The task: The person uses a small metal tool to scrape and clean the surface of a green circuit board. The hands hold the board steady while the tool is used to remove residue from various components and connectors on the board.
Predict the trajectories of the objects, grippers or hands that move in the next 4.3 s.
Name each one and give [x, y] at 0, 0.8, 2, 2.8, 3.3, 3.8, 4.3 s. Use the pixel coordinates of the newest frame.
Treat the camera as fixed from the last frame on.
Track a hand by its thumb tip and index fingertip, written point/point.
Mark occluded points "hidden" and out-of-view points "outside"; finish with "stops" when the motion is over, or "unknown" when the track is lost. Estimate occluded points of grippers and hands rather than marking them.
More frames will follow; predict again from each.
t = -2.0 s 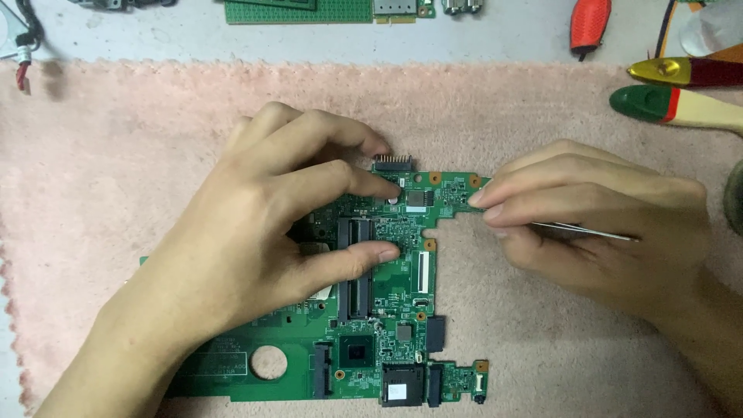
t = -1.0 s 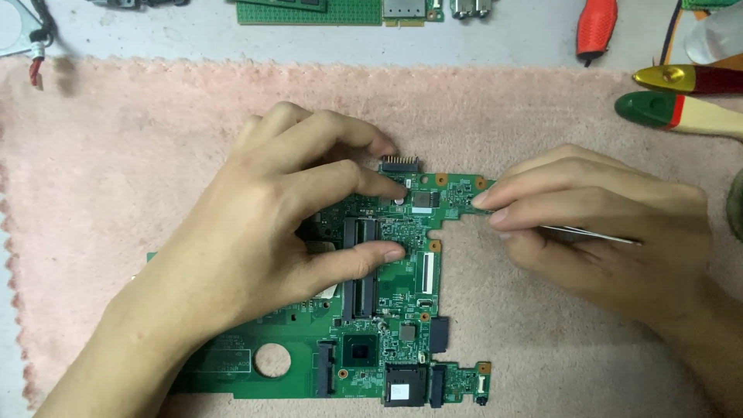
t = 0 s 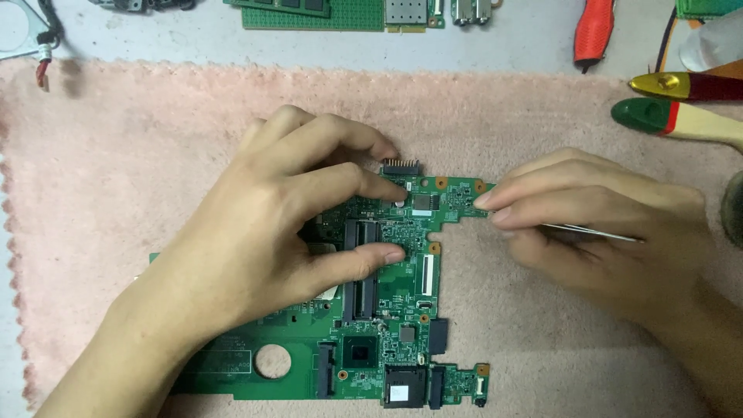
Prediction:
metal tweezers: [560, 226] [554, 220] [554, 221] [567, 214] [557, 214] [560, 208] [564, 179]
green laptop motherboard: [341, 291] [343, 292] [333, 309] stops
right hand: [496, 234]/[493, 222] [493, 219]/[488, 220] [497, 226]/[494, 217] [504, 217]/[503, 213] [500, 221]/[496, 214] [501, 214]/[499, 209] [510, 195]/[516, 181]

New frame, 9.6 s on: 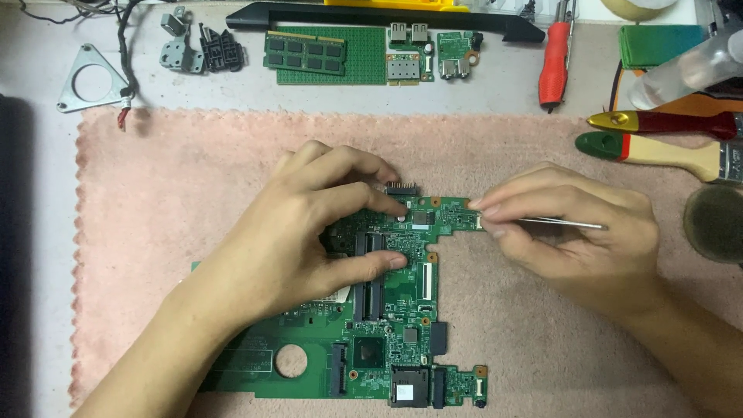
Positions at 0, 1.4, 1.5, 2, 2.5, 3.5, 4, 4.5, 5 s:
metal tweezers: [541, 221] [525, 226] [542, 221] [524, 231] [523, 235] [523, 216] [504, 212] [496, 217] [491, 222]
right hand: [480, 220]/[485, 213] [468, 231]/[477, 226] [476, 229]/[493, 221] [472, 228]/[481, 229] [468, 234]/[475, 229] [479, 231]/[506, 188] [467, 233]/[482, 171] [459, 232]/[480, 181] [455, 235]/[475, 190]

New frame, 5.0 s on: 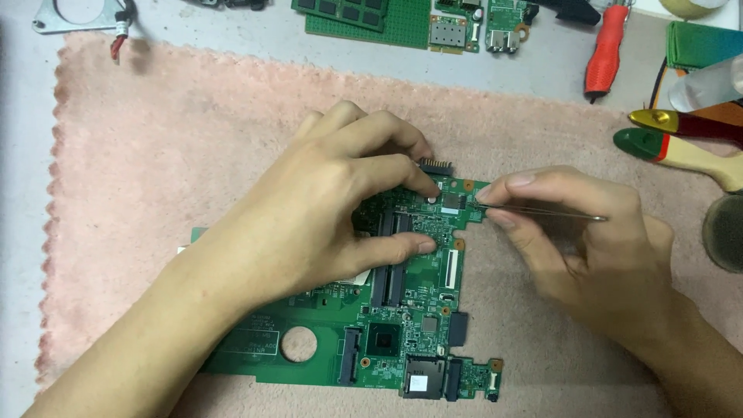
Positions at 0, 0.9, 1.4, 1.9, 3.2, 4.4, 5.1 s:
metal tweezers: [536, 211] [578, 179] [565, 205] [550, 219] [554, 203] [575, 168] [555, 233]
left hand: [430, 256]/[432, 197] [431, 220]/[439, 158] [438, 231]/[450, 149] [438, 228]/[448, 147] [438, 230]/[448, 150] [438, 230]/[448, 148] [433, 259]/[466, 111]
right hand: [490, 223]/[526, 175] [527, 187]/[570, 173] [501, 224]/[551, 193] [492, 227]/[522, 205] [497, 213]/[535, 189] [529, 181]/[571, 162] [491, 236]/[519, 222]

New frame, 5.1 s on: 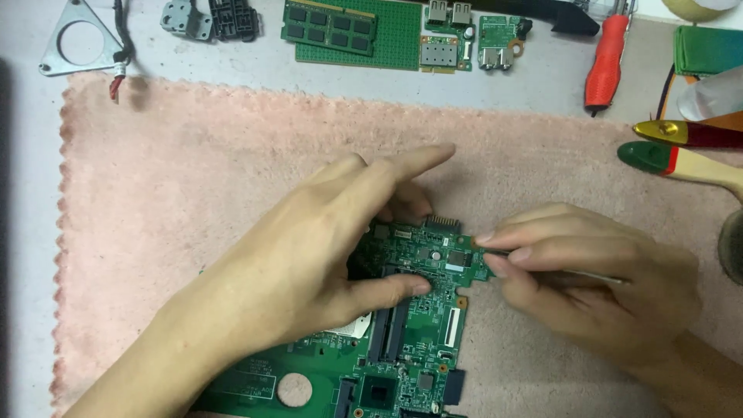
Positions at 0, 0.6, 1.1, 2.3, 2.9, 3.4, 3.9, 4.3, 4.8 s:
metal tweezers: [550, 267] [532, 277] [533, 270] [535, 263] [536, 264] [542, 262] [539, 261] [536, 260] [538, 254]
left hand: [425, 294]/[450, 149] [407, 300]/[439, 185] [409, 307]/[441, 193] [409, 301]/[438, 198] stops
right hand: [486, 268]/[512, 255] [475, 279]/[485, 260] [478, 268]/[493, 259] [475, 267]/[498, 248] [478, 265]/[495, 251] stops

